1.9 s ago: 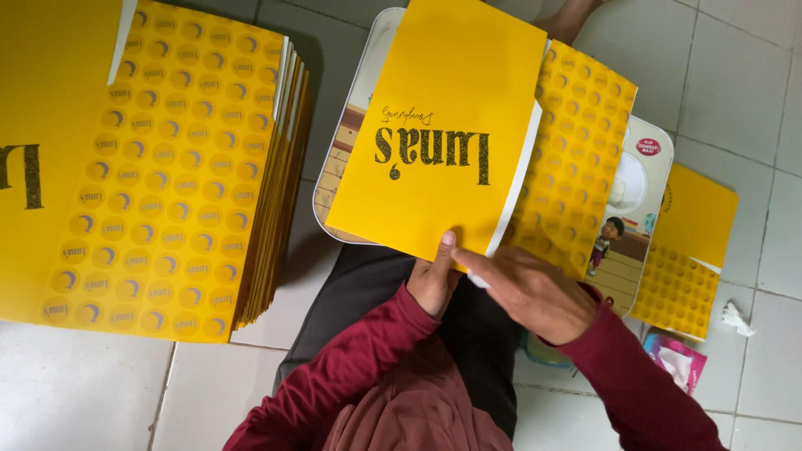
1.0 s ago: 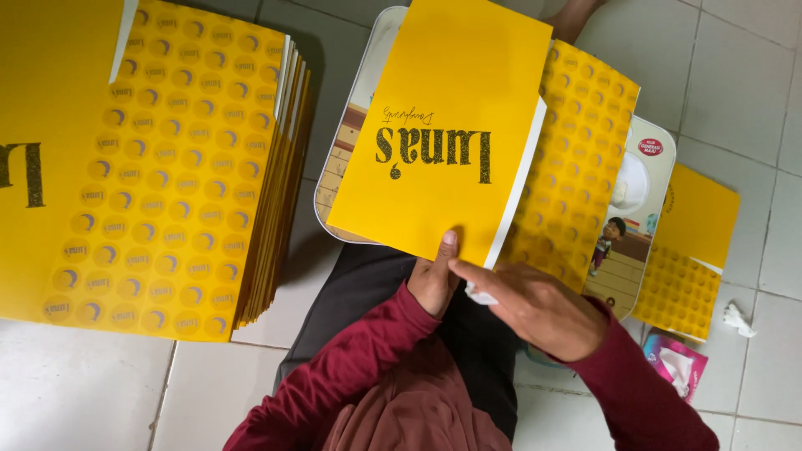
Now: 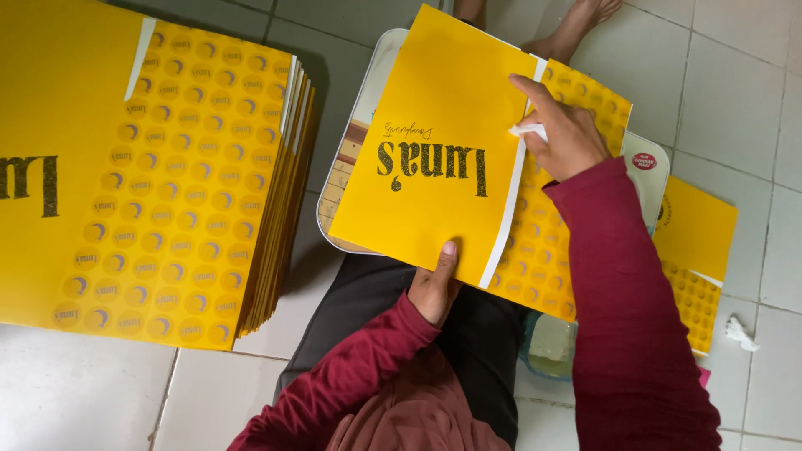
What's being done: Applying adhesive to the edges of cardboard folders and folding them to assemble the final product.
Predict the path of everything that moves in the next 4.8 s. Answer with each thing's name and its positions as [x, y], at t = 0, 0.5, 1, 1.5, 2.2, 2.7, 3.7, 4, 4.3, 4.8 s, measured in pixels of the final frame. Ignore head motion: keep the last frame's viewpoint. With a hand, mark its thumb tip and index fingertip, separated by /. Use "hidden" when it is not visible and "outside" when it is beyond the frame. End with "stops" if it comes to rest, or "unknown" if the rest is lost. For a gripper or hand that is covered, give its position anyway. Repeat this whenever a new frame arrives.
small white tissue wad: [529, 130] [525, 130] [570, 96] [523, 170] [618, 206] hidden hidden hidden hidden hidden
left hand: [449, 245]/[451, 223] [447, 245]/[448, 221] [447, 246]/[447, 220] [448, 246]/[449, 219] [445, 249]/[445, 224] [452, 277]/[457, 249] [460, 256]/[457, 252] [462, 254]/[458, 251] [472, 262]/[465, 257] [452, 254]/[454, 225]
right hand: [533, 137]/[516, 79] [529, 134]/[518, 71] [564, 98]/[572, 28] [523, 181]/[500, 111] [637, 209]/[625, 189] [672, 239]/[668, 226] [482, 316]/[471, 309] [471, 298]/[470, 292] [499, 289]/[494, 272] [505, 282]/[512, 271]

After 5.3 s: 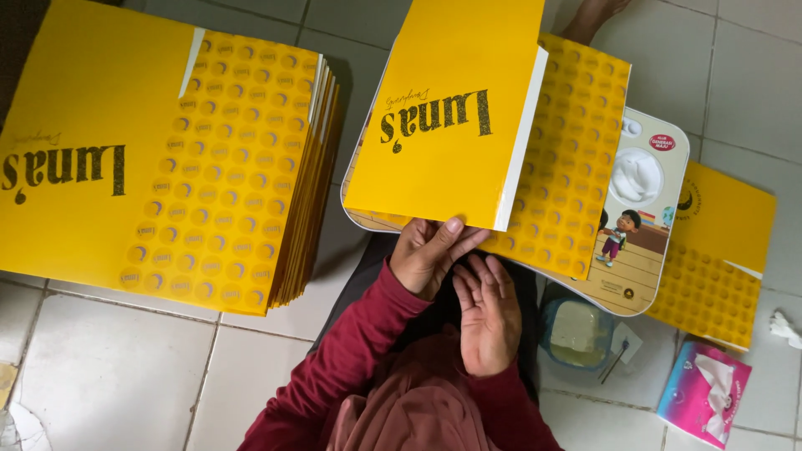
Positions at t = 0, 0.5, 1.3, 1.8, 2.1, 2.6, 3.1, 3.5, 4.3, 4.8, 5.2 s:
yellow Luna's cardboard folder: [489, 130] [484, 127] [481, 139] [483, 143] [480, 143] [480, 144] [483, 140] [502, 138] stops
left hand: [460, 224]/[471, 205] [454, 227]/[457, 212] [457, 230]/[461, 203] [455, 234]/[461, 207] [454, 236]/[460, 208] [455, 237]/[461, 216] [458, 238]/[463, 219] [464, 240]/[467, 218] stops
right hand: [490, 281]/[490, 258] [551, 254]/[548, 253] [524, 261]/[548, 239] [523, 260]/[549, 237] [520, 258]/[546, 234] [514, 258]/[541, 234] [513, 257]/[539, 235] [509, 254]/[536, 234] [491, 284]/[491, 272] [505, 235]/[490, 236] [509, 238]/[496, 240]

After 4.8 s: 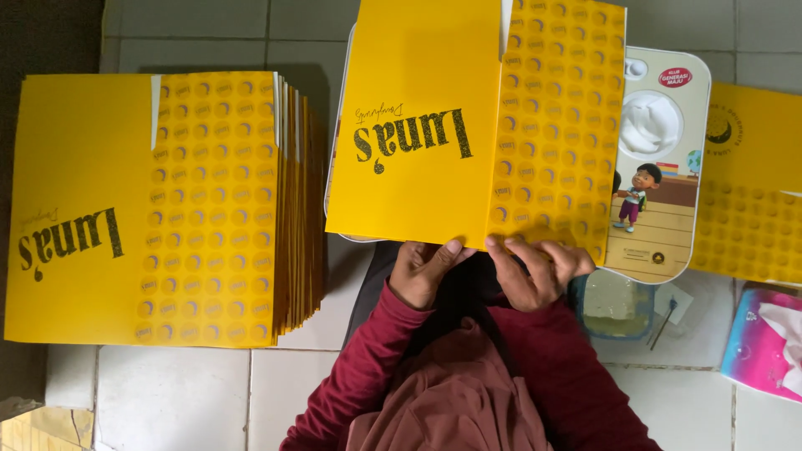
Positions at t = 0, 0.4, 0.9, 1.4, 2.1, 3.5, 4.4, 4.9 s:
small white tissue wad: hidden hidden hidden hidden hidden hidden [640, 140] [662, 149]
left hand: [459, 242]/[458, 221] [460, 242]/[456, 217] [427, 241]/[449, 219] [483, 57]/[517, 54] [500, 113]/[509, 68] [504, 137]/[512, 72] stops
right hand: [494, 239]/[479, 242] [500, 241]/[488, 244] [504, 236]/[493, 245] [499, 251]/[498, 250] [503, 257]/[494, 250] [497, 269]/[490, 255] [664, 137]/[638, 133] [677, 146]/[666, 141]

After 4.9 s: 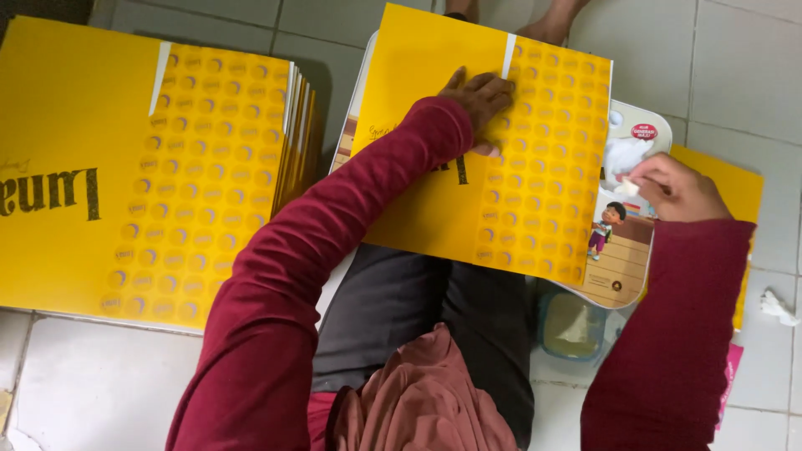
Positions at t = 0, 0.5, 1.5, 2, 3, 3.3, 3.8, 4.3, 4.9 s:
yellow Luna's cardboard folder: [481, 145] [483, 143] [482, 144] [480, 146] [479, 147] [481, 145] [478, 151] [477, 150] [470, 121]
small white tissue wad: [628, 187] [492, 224] [485, 211] [528, 181] [487, 173] [482, 203] [491, 147] [492, 151] [492, 156]
left hand: [495, 154]/[512, 100] [497, 156]/[512, 101] [496, 156]/[513, 100] [496, 156]/[512, 101] [498, 153]/[511, 101] [465, 132]/[507, 103] [462, 141]/[502, 107] [478, 123]/[503, 107] [460, 93]/[492, 71]
right hand: [640, 185]/[632, 180] [496, 220]/[489, 215] [490, 223]/[482, 217] [543, 181]/[524, 171] [498, 189]/[485, 177] [496, 217]/[478, 206] [512, 160]/[489, 152] [501, 123]/[490, 120] [499, 164]/[488, 159]

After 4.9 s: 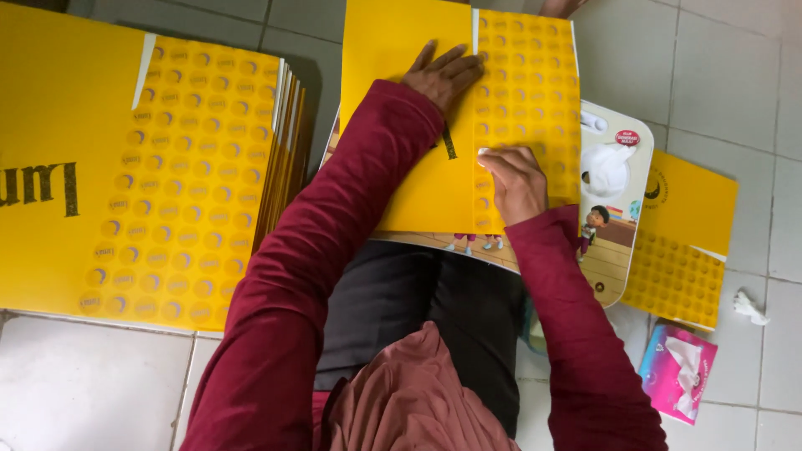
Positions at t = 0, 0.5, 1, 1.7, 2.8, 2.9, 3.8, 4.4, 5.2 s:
small white tissue wad: [482, 153] [470, 177] [469, 193] [468, 165] [470, 198] [472, 219] [473, 120] [474, 87] [472, 222]
left hand: [451, 90]/[483, 69] [436, 110]/[483, 69] [439, 113]/[482, 71] [444, 118]/[484, 70] [451, 108]/[483, 69] [455, 94]/[482, 70] [455, 110]/[482, 68] [450, 110]/[482, 70] [447, 96]/[479, 72]
right hand: [489, 161]/[478, 155] [481, 193]/[469, 185] [480, 208]/[465, 200] [478, 174]/[469, 170] [479, 215]/[467, 203] [488, 237]/[468, 223] [492, 145]/[470, 129] [495, 120]/[470, 93] [491, 240]/[471, 228]

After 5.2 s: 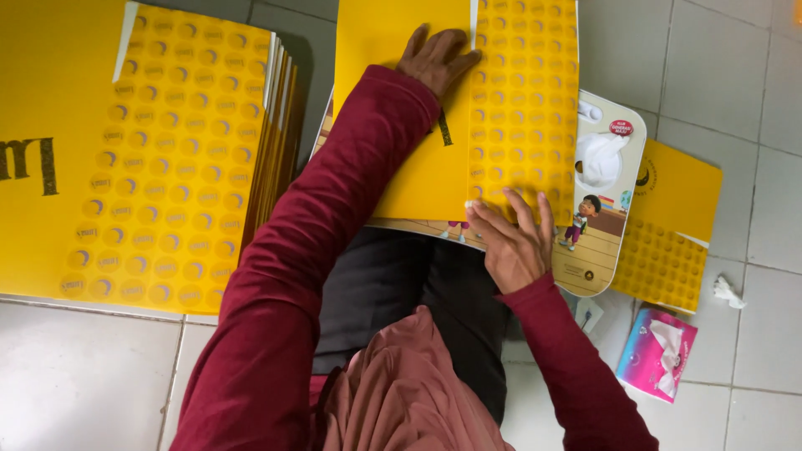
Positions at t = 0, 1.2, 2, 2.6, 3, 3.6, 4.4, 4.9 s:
yellow Luna's cardboard folder: [456, 103] [457, 104] [459, 106] [463, 103] [462, 104] [458, 99] [462, 84] [460, 94]
small white tissue wad: [470, 205] hidden [470, 177] [474, 76] [474, 81] [471, 213] [464, 79] [466, 86]
left hand: [445, 78]/[479, 53] [441, 88]/[480, 48] [451, 84]/[481, 53] [457, 82]/[483, 51] [444, 85]/[483, 28] [453, 223]/[451, 203] [451, 211]/[464, 195] [447, 224]/[465, 205]
right hand: [488, 224]/[469, 212] [493, 108]/[470, 71] [499, 206]/[469, 184] [495, 115]/[470, 84] [495, 125]/[468, 85] [489, 237]/[471, 218] [482, 107]/[463, 84] [482, 123]/[465, 91]

